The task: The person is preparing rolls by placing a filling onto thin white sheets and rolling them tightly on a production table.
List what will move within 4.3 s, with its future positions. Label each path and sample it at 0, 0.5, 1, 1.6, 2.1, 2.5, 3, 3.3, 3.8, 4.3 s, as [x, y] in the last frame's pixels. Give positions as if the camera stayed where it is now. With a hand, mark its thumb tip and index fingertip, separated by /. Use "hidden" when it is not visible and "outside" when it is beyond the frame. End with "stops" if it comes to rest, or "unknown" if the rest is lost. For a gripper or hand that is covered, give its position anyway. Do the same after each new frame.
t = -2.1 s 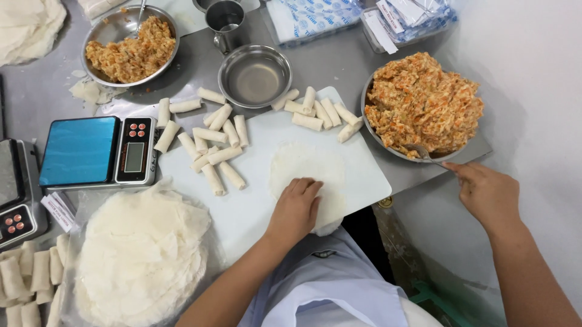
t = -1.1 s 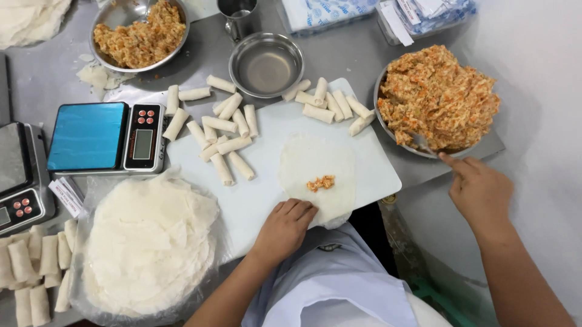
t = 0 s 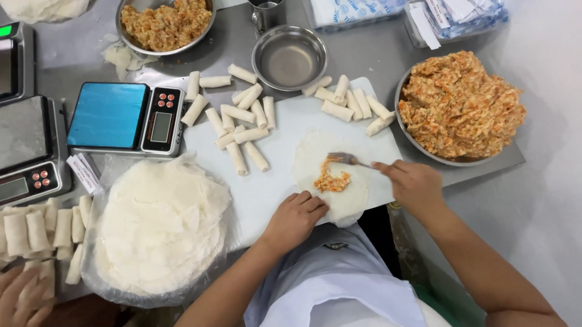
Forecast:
metal fork: [358, 163] [442, 170] stops
white spring roll wrapper: [331, 177] [334, 158] [331, 160] [328, 158] [320, 163] [321, 169] [320, 169] [320, 166] [320, 159] [320, 148]
left hand: [323, 212]/[325, 212] [323, 174]/[337, 159] [326, 187]/[337, 172] [309, 184]/[320, 169] [319, 197]/[325, 174] [328, 203]/[324, 176] [332, 205]/[325, 175] [310, 188]/[318, 173] [307, 170]/[315, 163] [300, 155]/[309, 145]
right hand: [395, 170]/[374, 165] [387, 146]/[390, 144] [356, 136]/[358, 136] [344, 162]/[360, 166] [335, 181]/[329, 171] [288, 140]/[297, 104] [317, 170]/[307, 138] [328, 185]/[326, 176] [331, 165]/[326, 160] [329, 150]/[329, 143]

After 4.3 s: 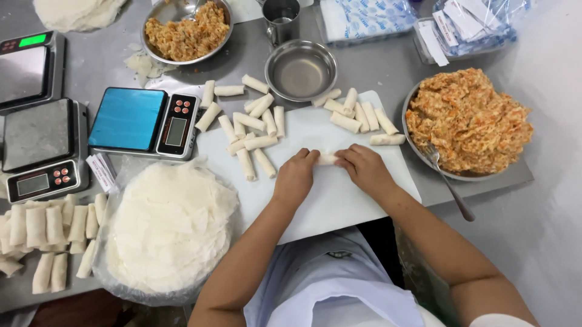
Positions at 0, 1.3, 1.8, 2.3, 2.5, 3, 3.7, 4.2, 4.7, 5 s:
metal fork: [449, 184] [449, 184] [449, 184] [449, 184] [449, 184] [449, 184] [453, 159] [354, 184] [378, 177] [435, 156]
white spring roll wrapper: [327, 159] [254, 143] [314, 124] stops
white spring roll wrapper: hidden hidden [250, 197] [231, 202] [291, 208] [332, 184] [332, 184] [332, 184] [330, 181] [332, 158]
left hand: [308, 165]/[316, 156] [178, 204]/[171, 194] [228, 178]/[227, 176] [201, 180]/[221, 183] [274, 191]/[273, 178] [307, 232]/[315, 230] [314, 209]/[318, 191] [323, 222]/[320, 223] [324, 213]/[321, 213] [323, 179]/[325, 152]
right hand: [336, 161]/[337, 154] [241, 189]/[232, 142] [266, 207]/[258, 184] [241, 190]/[218, 145] [294, 174]/[298, 170] [389, 209]/[394, 202] [476, 182]/[455, 165] [382, 188]/[369, 189] [399, 191]/[392, 189] [454, 177]/[445, 159]

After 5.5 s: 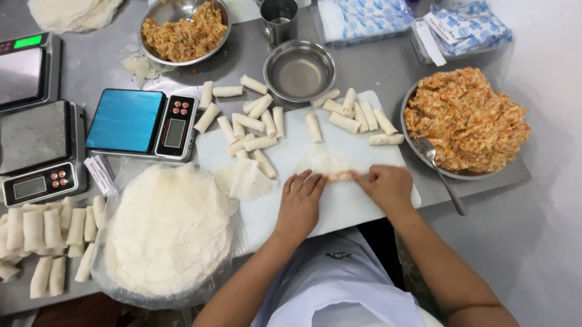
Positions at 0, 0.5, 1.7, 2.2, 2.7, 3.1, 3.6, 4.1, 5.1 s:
white spring roll wrapper: [331, 170] [315, 173] [320, 170] [318, 171] [317, 168] [315, 167] [316, 170] [322, 182] [268, 109]
white spring roll wrapper: [245, 180] [245, 180] [245, 180] [245, 180] [245, 180] [245, 180] [245, 180] [245, 180] [272, 199]
left hand: [315, 194]/[326, 179] [304, 199]/[310, 181] [330, 208]/[326, 178] [331, 209]/[321, 178] [306, 178]/[308, 166] [310, 182]/[312, 172] [304, 181]/[311, 169] [314, 197]/[319, 179] [271, 188]/[267, 168]
right hand: [351, 176]/[375, 187] [329, 195]/[323, 185] [319, 142]/[305, 127] [328, 186]/[314, 152] [326, 168]/[325, 167] [323, 176]/[320, 167] [321, 181]/[318, 164] [331, 187]/[325, 179] [293, 207]/[279, 167]

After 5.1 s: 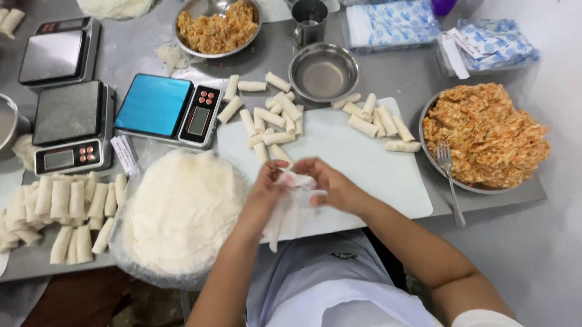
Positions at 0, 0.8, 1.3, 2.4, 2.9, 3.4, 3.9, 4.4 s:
metal fork: [451, 184] [451, 184] [451, 184] [460, 183] [468, 185] [477, 187] [456, 162] [449, 181]
white spring roll wrapper: [289, 195] [317, 180] [347, 185] [339, 183] [339, 183] [339, 183] [343, 170] [332, 170]
left hand: [290, 184]/[288, 165] [326, 191]/[311, 152] [319, 149]/[320, 137] [338, 227]/[345, 214] [339, 217]/[338, 218] [339, 216]/[337, 218] [327, 177]/[331, 178] [341, 195]/[352, 181]
right hand: [309, 204]/[298, 166] [314, 183]/[317, 171] [382, 186]/[382, 176] [471, 197]/[467, 190] [473, 201]/[453, 192] [497, 199]/[488, 193] [481, 195]/[468, 195] [355, 193]/[358, 175]

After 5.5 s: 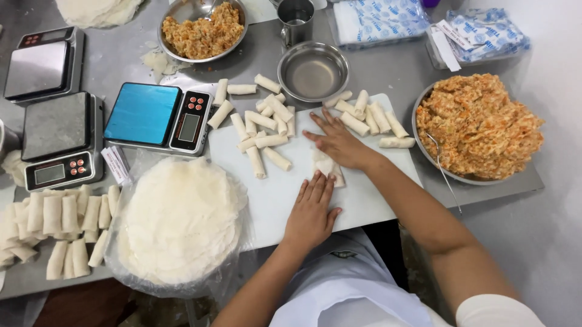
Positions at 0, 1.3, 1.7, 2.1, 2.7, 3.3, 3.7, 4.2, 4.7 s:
metal fork: [442, 173] [442, 173] [442, 173] [442, 173] [442, 173] [442, 173] [442, 173] [442, 173] [475, 169]
white spring roll wrapper: [327, 169] [325, 159] [330, 169] [333, 173] [287, 163] [267, 129] stops
white spring roll wrapper: hidden hidden hidden hidden hidden [176, 201] [280, 214] [343, 183] [345, 187]
left hand: [341, 208]/[333, 176] [311, 169]/[317, 161] [313, 177]/[321, 169] [320, 180]/[327, 166] [253, 207]/[238, 186] [167, 204]/[167, 197] [264, 199]/[263, 174] [344, 243]/[363, 219] [322, 196]/[324, 177]
right hand: [314, 144]/[302, 135] [334, 160]/[332, 151] [335, 173]/[334, 166] [338, 176]/[332, 167] [295, 180]/[290, 163] [241, 215]/[237, 203] [271, 189]/[272, 179] [411, 172]/[422, 171] [511, 205]/[492, 185]

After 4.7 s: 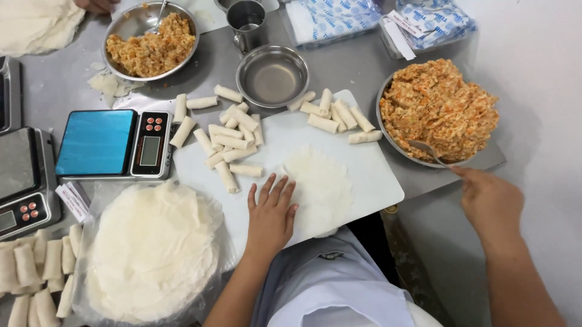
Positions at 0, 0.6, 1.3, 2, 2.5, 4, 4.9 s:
metal fork: [435, 157] [441, 157] [354, 177] [413, 166] stops
white spring roll wrapper: [316, 191] [316, 191] [316, 191] [314, 169] [310, 173] [301, 170] [300, 162]
left hand: [294, 204]/[293, 184] [290, 223]/[302, 212] [299, 229]/[304, 226] [309, 194]/[321, 174] [297, 194]/[307, 186] [313, 205]/[308, 178] [289, 180]/[298, 169]
right hand: [475, 184]/[456, 167] [469, 171]/[452, 162] [377, 187]/[367, 179] [368, 183]/[377, 168] [333, 178]/[340, 178] [300, 176]/[292, 146] [310, 170]/[308, 165]

